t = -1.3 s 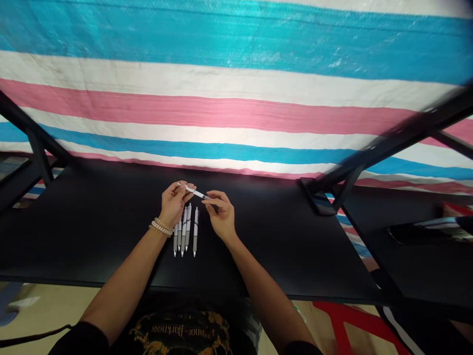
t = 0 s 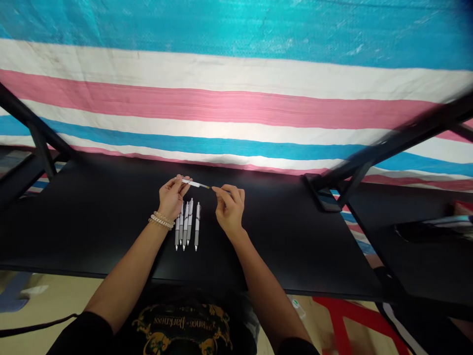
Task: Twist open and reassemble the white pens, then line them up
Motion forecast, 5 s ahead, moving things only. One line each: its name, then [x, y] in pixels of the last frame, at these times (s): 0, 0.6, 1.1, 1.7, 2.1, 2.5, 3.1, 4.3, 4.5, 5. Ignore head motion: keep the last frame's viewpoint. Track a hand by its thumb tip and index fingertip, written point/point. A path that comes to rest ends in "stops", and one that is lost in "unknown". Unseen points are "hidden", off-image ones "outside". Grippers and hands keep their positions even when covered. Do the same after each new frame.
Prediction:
white pen with grey grip: [200, 185] [203, 190] [204, 191] [201, 191] [184, 204] [190, 198] [250, 218] stops
white pen with grey grip: [197, 226] [197, 226] [197, 226] [197, 226] [197, 226] [197, 226] [196, 226] [206, 193] stops
left hand: [181, 176]/[182, 178] [190, 180]/[191, 181] [189, 179]/[189, 181] [190, 179]/[190, 180] [175, 179]/[179, 183] [177, 176]/[187, 186] [179, 175]/[191, 175] [193, 181]/[195, 182] stops
right hand: [221, 194]/[213, 188] [213, 198]/[211, 186] [213, 196]/[216, 186] [210, 198]/[209, 193] [201, 203]/[202, 196] [195, 209]/[198, 193] [196, 228]/[197, 223] [212, 199]/[210, 190] stops

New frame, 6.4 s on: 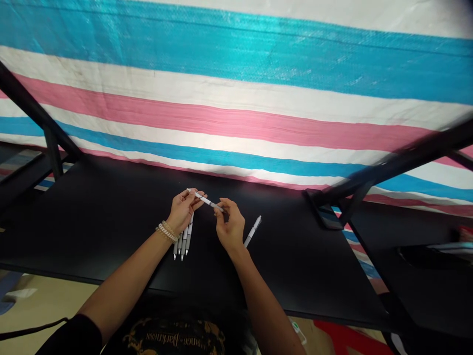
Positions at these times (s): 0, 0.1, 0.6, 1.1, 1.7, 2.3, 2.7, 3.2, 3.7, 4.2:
white pen with grey grip: [208, 201] [208, 201] [206, 203] [186, 214] [202, 215] [237, 228] stops
white pen with grey grip: [188, 234] [188, 234] [188, 234] [188, 234] [188, 234] [196, 229] [207, 219] [209, 207] [207, 205] [204, 201]
left hand: [196, 189]/[197, 191] [195, 189]/[197, 191] [196, 190]/[197, 192] [181, 186]/[183, 197] [189, 186]/[203, 197] [176, 182]/[189, 185] [203, 196]/[204, 191] [197, 191]/[196, 193] [196, 190]/[196, 192] [190, 188]/[189, 190]
right hand: [218, 208]/[221, 196] [218, 208]/[222, 196] [215, 209]/[214, 202] [206, 214]/[206, 206] [201, 222]/[201, 203] [191, 234]/[191, 233] [205, 220]/[203, 215] [209, 211]/[207, 208] [212, 211]/[210, 203] [223, 211]/[212, 201]

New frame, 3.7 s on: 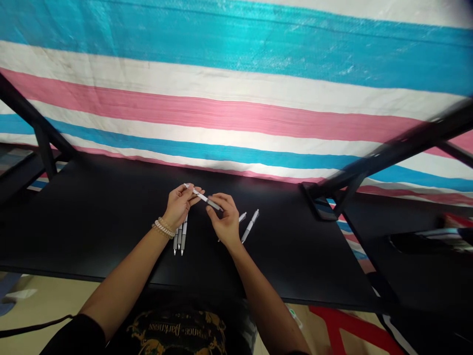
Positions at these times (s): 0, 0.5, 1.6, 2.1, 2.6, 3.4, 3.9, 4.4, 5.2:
white pen with grey grip: [205, 198] [203, 195] [202, 197] [185, 202] [187, 205] [230, 210] stops
white pen with grey grip: [183, 234] [183, 234] [183, 234] [183, 234] [183, 234] [183, 234] [201, 213] [203, 200] [204, 201]
left hand: [194, 185]/[194, 187] [188, 183]/[187, 185] [192, 185]/[192, 187] [180, 180]/[186, 188] [178, 180]/[187, 195] [173, 178]/[183, 181] [197, 187]/[199, 185] [189, 182]/[191, 186] [191, 183]/[193, 188]
right hand: [210, 205]/[209, 198] [222, 205]/[210, 195] [213, 204]/[218, 194] [213, 202]/[214, 195] [201, 211]/[206, 196] [187, 228]/[186, 220] [203, 212]/[205, 211] [207, 206]/[204, 203] [209, 204]/[204, 200]

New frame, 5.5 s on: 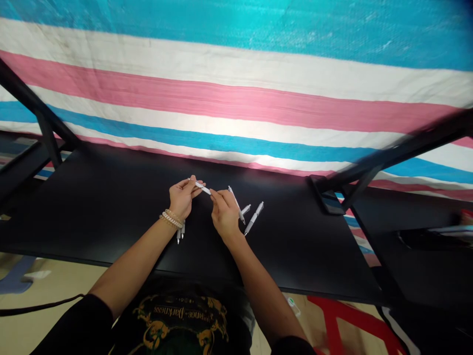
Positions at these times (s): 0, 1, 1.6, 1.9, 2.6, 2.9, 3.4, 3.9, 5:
white pen with grey grip: [210, 192] [206, 191] [207, 191] [205, 191] [187, 199] [189, 203] [217, 206] [236, 213] [236, 213]
white pen with grey grip: [183, 231] [183, 231] [183, 231] [183, 231] [183, 231] [183, 231] [183, 231] [194, 213] [203, 189]
left hand: [196, 176]/[197, 181] [192, 174]/[193, 179] [194, 174]/[194, 180] [193, 174]/[195, 179] [181, 171]/[188, 176] [184, 176]/[190, 180] [185, 171]/[189, 171] [186, 180]/[185, 178] [190, 178]/[191, 179]
right hand: [215, 197]/[208, 188] [218, 198]/[210, 189] [216, 197]/[219, 186] [216, 197]/[217, 188] [206, 202]/[208, 192] [209, 199]/[210, 192] [215, 209]/[212, 207] [193, 217]/[191, 216] [210, 198]/[208, 192]

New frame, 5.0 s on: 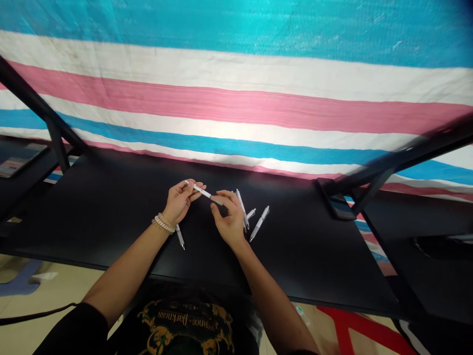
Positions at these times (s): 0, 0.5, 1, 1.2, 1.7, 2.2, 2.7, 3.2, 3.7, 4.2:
white pen with grey grip: [208, 195] [208, 195] [207, 196] [207, 197] [204, 186] [209, 192] [208, 194] [208, 195] [205, 196] [181, 205]
left hand: [194, 183]/[195, 183] [196, 184]/[198, 184] [196, 184]/[198, 184] [196, 184]/[197, 184] [180, 175]/[181, 175] [190, 179]/[191, 180] [195, 183]/[196, 182] [193, 181]/[194, 181] [194, 182]/[195, 182] [175, 178]/[176, 193]
right hand: [214, 203]/[212, 196] [214, 204]/[211, 198] [214, 201]/[214, 190] [213, 202]/[211, 193] [229, 197]/[225, 193] [222, 199]/[218, 195] [221, 201]/[219, 191] [218, 201]/[224, 188] [216, 201]/[218, 192] [213, 203]/[213, 195]

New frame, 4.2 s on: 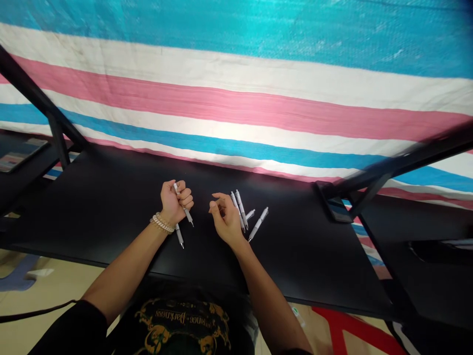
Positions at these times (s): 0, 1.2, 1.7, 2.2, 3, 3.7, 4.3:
white pen with grey grip: [183, 204] [235, 203] stops
white pen with grey grip: [179, 234] [200, 208] [209, 200] [208, 195] [207, 196] [202, 187] [206, 195]
left hand: [176, 178]/[177, 192] [174, 174]/[172, 174] [196, 183]/[199, 182] [190, 179]/[193, 182] [193, 182]/[196, 182] [180, 175]/[182, 176] [191, 180]/[193, 182]
right hand: [213, 203]/[213, 195] [199, 218]/[196, 212] [212, 202]/[211, 200] [212, 202]/[212, 193] [212, 203]/[208, 194] [224, 199]/[220, 192] [215, 203]/[211, 192]

